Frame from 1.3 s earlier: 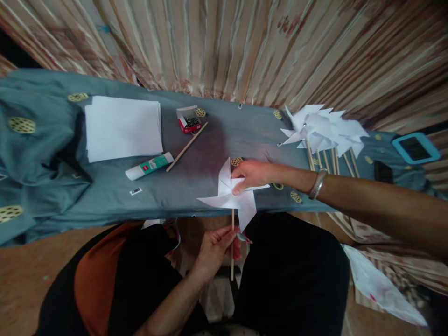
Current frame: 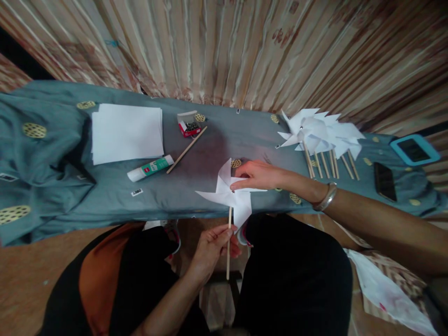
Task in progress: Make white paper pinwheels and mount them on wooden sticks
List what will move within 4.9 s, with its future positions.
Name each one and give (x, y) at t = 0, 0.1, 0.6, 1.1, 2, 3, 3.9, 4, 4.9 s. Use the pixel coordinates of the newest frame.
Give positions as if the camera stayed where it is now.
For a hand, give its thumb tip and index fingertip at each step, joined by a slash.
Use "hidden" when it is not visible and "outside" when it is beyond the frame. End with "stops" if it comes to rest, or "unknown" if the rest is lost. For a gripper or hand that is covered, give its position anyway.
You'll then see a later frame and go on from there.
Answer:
white paper pinwheel on a wooden stick: (232, 193) (233, 193) (242, 184) (262, 135) (256, 131) (260, 131) (258, 137) (257, 135) (255, 129)
left hand: (238, 229)/(238, 230) (239, 229)/(238, 230) (240, 224)/(239, 223) (256, 192)/(251, 192) (247, 175)/(252, 179) (238, 174)/(238, 173) (239, 178)/(240, 174) (238, 177)/(238, 172) (237, 172)/(237, 168)
right hand: (230, 188)/(242, 188) (233, 184)/(241, 186) (268, 162)/(261, 163) (274, 175)/(269, 156) (257, 169)/(254, 156) (277, 156)/(277, 145) (284, 151)/(290, 136) (280, 154)/(283, 141) (251, 173)/(248, 171)

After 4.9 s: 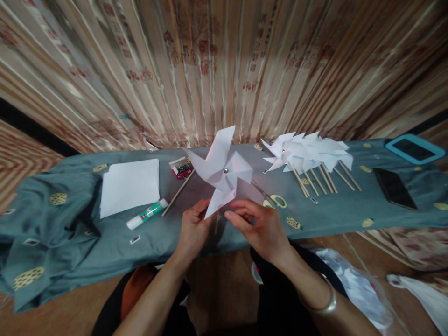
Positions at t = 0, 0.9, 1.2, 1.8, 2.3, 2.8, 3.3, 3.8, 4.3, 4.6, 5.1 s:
white paper pinwheel on a wooden stick: (225, 173) (226, 174) (230, 171) (234, 155) (270, 152) (267, 156) (263, 156) stops
square sheet of white paper: (132, 187) (132, 187) (132, 187) (132, 187) (132, 187) (132, 187) (132, 187) (132, 187) (128, 189) (121, 187) (201, 192)
left hand: (221, 210)/(222, 204) (223, 210)/(224, 205) (233, 208)/(230, 202) (245, 195)/(240, 189) (224, 197)/(221, 188) (207, 202)/(205, 193) (182, 207)/(184, 202) (173, 213)/(166, 193) (173, 216)/(165, 195) (171, 215)/(162, 193) (207, 227)/(186, 195)
right hand: (229, 211)/(229, 208) (239, 203)/(240, 191) (234, 206)/(235, 195) (241, 206)/(243, 208) (279, 182)/(283, 183) (279, 180)/(284, 178) (171, 191)/(173, 193) (148, 208)/(139, 188) (143, 203)/(139, 196) (131, 181)/(141, 186) (223, 187)/(225, 192)

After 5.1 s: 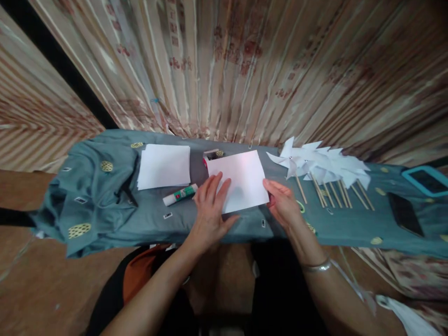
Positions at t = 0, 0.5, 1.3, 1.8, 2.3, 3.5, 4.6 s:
square sheet of white paper: (238, 181) (314, 172) (247, 214) (245, 202) (241, 198) (238, 199) (239, 203)
left hand: (239, 214)/(229, 181) (257, 225)/(255, 194) (227, 225)/(234, 217) (226, 215)/(228, 203) (230, 216)/(239, 201) (244, 237)/(245, 211) (219, 241)/(225, 217)
right hand: (262, 180)/(258, 186) (310, 199)/(307, 192) (265, 231)/(259, 213) (261, 209)/(260, 197) (253, 200)/(252, 193) (257, 205)/(260, 189) (265, 204)/(261, 194)

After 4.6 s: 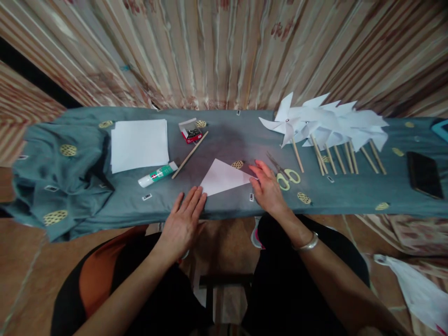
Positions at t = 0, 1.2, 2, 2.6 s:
square sheet of white paper: (222, 178) (225, 170) (231, 181) (228, 179)
left hand: (204, 218)/(207, 194) (203, 184)/(211, 178) (221, 199)/(228, 196) (213, 198)/(217, 194)
right hand: (252, 178)/(250, 167) (254, 184)/(250, 182) (254, 193)/(239, 183) (246, 192)/(241, 186)

